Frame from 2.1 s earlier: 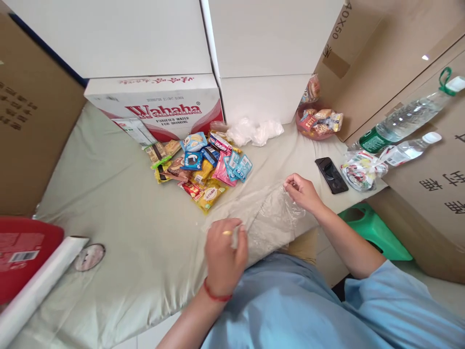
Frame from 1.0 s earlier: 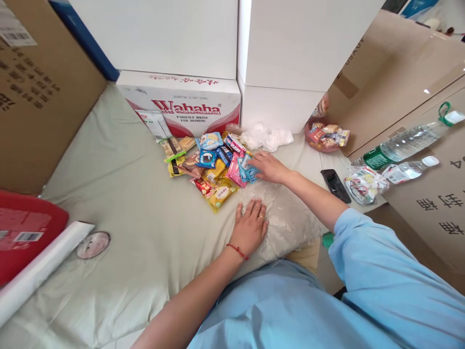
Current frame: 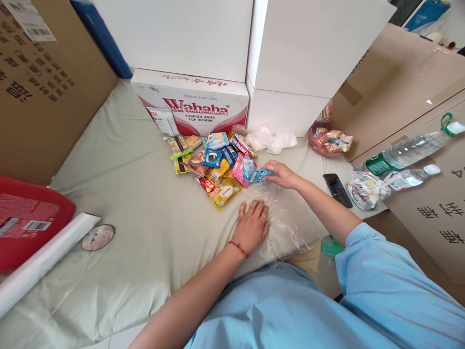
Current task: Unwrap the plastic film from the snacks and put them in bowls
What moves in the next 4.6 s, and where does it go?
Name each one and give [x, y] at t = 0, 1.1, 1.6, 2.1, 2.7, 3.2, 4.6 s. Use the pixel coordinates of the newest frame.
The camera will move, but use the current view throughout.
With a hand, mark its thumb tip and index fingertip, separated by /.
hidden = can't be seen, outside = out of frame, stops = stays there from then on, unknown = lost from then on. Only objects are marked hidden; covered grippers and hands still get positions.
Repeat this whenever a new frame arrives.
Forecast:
clear plastic film sheet: [282, 225] [282, 225] [282, 225] [282, 225] [276, 217] [272, 201] [270, 207]
light blue snack packets: [259, 174] [269, 167] [302, 198] [273, 208] stops
pink wafer packet: [241, 171] [263, 158] stops
left hand: [269, 222]/[269, 209] [268, 219]/[267, 204] [266, 220]/[263, 202] [264, 221]/[261, 201] [253, 252]/[258, 248] [245, 195]/[242, 194] [248, 191]/[247, 194]
right hand: [261, 179]/[258, 174] [270, 172]/[266, 160] [299, 199]/[302, 199] [277, 211]/[272, 206] [308, 244]/[300, 232] [302, 192]/[298, 191] [283, 214]/[268, 214]

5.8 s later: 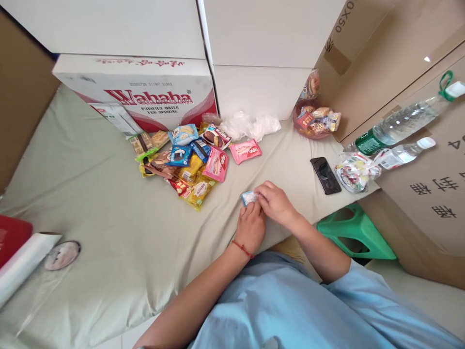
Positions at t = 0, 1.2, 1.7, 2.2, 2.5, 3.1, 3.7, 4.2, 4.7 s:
clear plastic film sheet: [252, 199] [315, 116] [307, 119] [305, 127] [304, 133] stops
light blue snack packets: [251, 199] [315, 116] [307, 119] [305, 127] [304, 133] stops
clear plastic film sheet: [269, 125] [269, 125] [269, 125] [269, 125] [266, 122] [232, 195] [259, 175] [235, 203] [241, 195]
crumpled ball of plastic film: hidden hidden hidden hidden hidden hidden [226, 173] [238, 168] [238, 168]
left hand: [261, 216]/[264, 206] [230, 206]/[237, 204] [230, 205]/[238, 204] [229, 205]/[237, 203] [229, 206]/[237, 204] [225, 196]/[225, 197] [217, 195]/[209, 185] [221, 198]/[224, 202] [223, 197]/[224, 204]
right hand: [260, 194]/[255, 195] [323, 102]/[318, 103] [307, 121]/[305, 126] [285, 130]/[283, 129] [259, 134]/[257, 131] [236, 201]/[233, 200] [254, 180]/[261, 179] [241, 202]/[238, 206] [246, 194]/[248, 193]

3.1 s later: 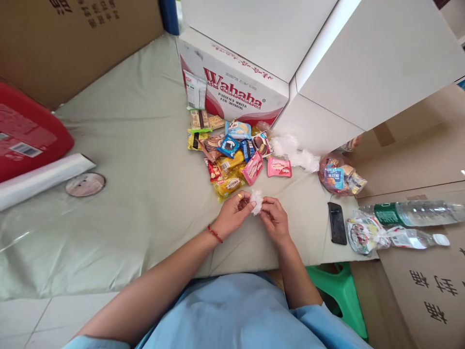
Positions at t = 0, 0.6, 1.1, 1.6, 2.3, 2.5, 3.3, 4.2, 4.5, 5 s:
clear plastic film sheet: [256, 202] [285, 195] [257, 211] [265, 207] [260, 218] [258, 214] [261, 201] [268, 203] [274, 207] [268, 210]
crumpled ball of plastic film: hidden [257, 180] [270, 180] stops
left hand: [258, 202]/[252, 202] [251, 198]/[244, 184] [258, 203]/[251, 207] [260, 204]/[251, 208] [261, 218]/[257, 215] [256, 209]/[254, 211] [243, 189]/[243, 195] [243, 186]/[244, 193] [241, 185]/[239, 191] [255, 216]/[246, 216]
right hand: [262, 210]/[258, 208] [286, 200]/[290, 201] [267, 214]/[262, 216] [275, 209]/[274, 208] [271, 209]/[270, 211] [266, 215]/[268, 207] [272, 208]/[272, 208] [299, 206]/[299, 208] [316, 220]/[316, 223] [273, 249]/[268, 249]

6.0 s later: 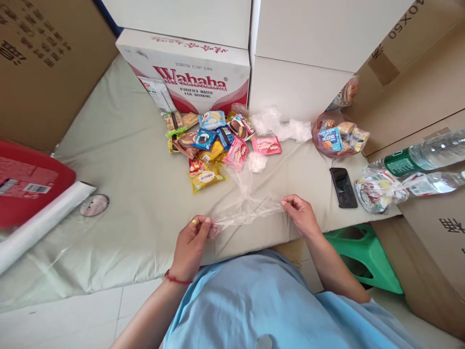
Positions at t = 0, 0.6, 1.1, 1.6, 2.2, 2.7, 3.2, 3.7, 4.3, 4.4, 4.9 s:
pink wafer packet: [266, 145] [266, 145] [266, 145] [266, 145] [266, 145] [266, 145] [266, 145] [280, 156] [240, 156] [245, 157] [280, 135]
pink wafer packet: [236, 154] [236, 154] [236, 154] [236, 154] [236, 154] [236, 154] [236, 154] [236, 154] [233, 157] [240, 160] [275, 135]
left hand: [214, 218]/[214, 223] [240, 201]/[238, 205] [200, 205]/[193, 205] [233, 221]/[240, 215] [244, 211]/[248, 198] unknown
right hand: [282, 202]/[282, 205] [261, 195]/[259, 198] [283, 200]/[283, 199] [269, 186]/[266, 188] [284, 171]/[282, 174] [292, 213]/[293, 201] [291, 167]/[289, 161] [277, 157]/[280, 151] [244, 156]/[239, 152] [247, 159]/[245, 153] [278, 145]/[280, 139]

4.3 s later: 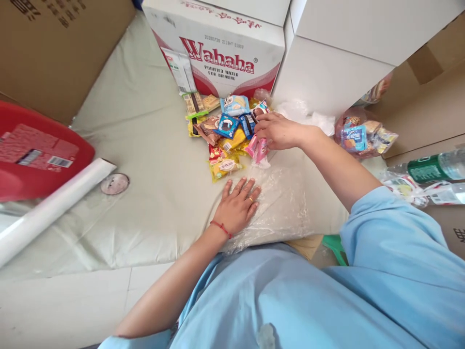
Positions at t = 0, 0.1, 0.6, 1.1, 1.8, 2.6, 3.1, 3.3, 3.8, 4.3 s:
pink wafer packet: [262, 147] [265, 148] [305, 129] [308, 143] [260, 192] [267, 197] [265, 200] [272, 193] [261, 197] [264, 196]
pink wafer packet: [254, 147] [259, 151] [299, 129] [302, 141] [259, 195] [266, 201] [264, 204] [272, 191] [263, 191] [264, 194]
left hand: [257, 203]/[261, 189] [257, 203]/[261, 190] [257, 203]/[261, 190] [256, 200]/[258, 182] [241, 194]/[250, 174] [245, 195]/[249, 179] [245, 196]/[250, 179] [241, 194]/[250, 174] stops
right hand: [265, 147]/[261, 143] [268, 151]/[265, 144] [302, 139]/[303, 133] [301, 158]/[301, 147] [266, 203]/[255, 182] [267, 202]/[266, 200] [270, 208]/[263, 192] [278, 195]/[265, 187] [267, 202]/[256, 180] [272, 203]/[259, 185]

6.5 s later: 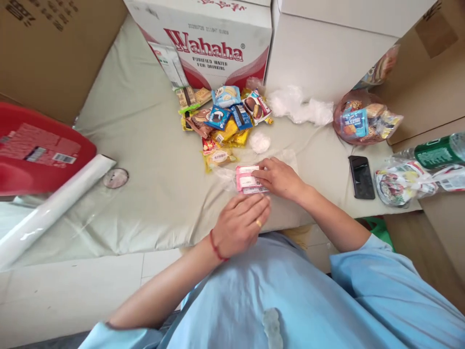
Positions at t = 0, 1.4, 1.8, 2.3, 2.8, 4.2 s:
pink wafer packet: [251, 180] [249, 185] [247, 188] [252, 182] [255, 187] [379, 99]
pink wafer packet: [251, 178] [249, 183] [247, 186] [252, 181] [255, 185] [380, 96]
clear plastic film sheet: [253, 181] [250, 184] [252, 189] [259, 185] [262, 190] [379, 97]
left hand: [252, 214]/[269, 205] [244, 192]/[251, 188] [223, 179]/[223, 172] [247, 184]/[248, 182] [260, 203]/[261, 187] [214, 217]/[220, 214]
right hand: [258, 179]/[252, 177] [251, 187]/[244, 183] [249, 197]/[237, 190] [251, 204]/[238, 193] [283, 194]/[285, 194] [400, 89]/[377, 95]

